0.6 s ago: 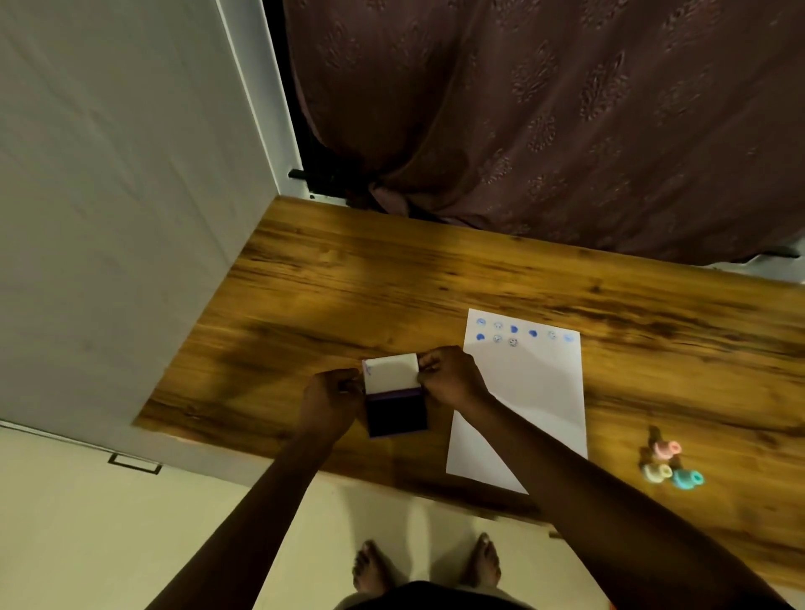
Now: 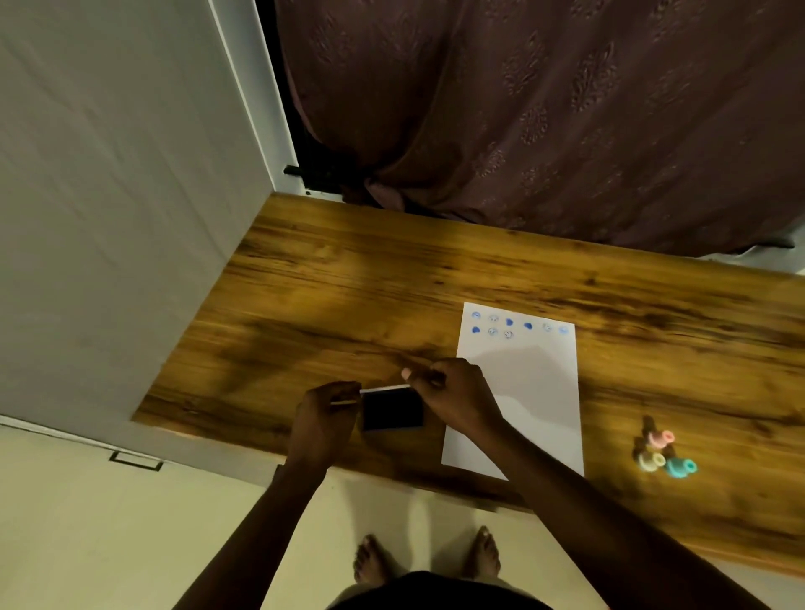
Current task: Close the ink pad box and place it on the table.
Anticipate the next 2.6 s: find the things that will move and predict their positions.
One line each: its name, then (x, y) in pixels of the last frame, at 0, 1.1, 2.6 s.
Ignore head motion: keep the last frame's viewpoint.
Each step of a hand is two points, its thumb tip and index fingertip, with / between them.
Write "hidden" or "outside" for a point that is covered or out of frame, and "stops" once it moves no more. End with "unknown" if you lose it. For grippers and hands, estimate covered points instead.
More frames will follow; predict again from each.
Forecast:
ink pad box with white lid: (391, 406) (405, 400) (641, 382)
left hand: (353, 410)/(362, 388) (377, 407)/(375, 391) (613, 379)/(608, 367)
right hand: (406, 369)/(427, 390) (431, 397)/(434, 395) (673, 391)/(674, 386)

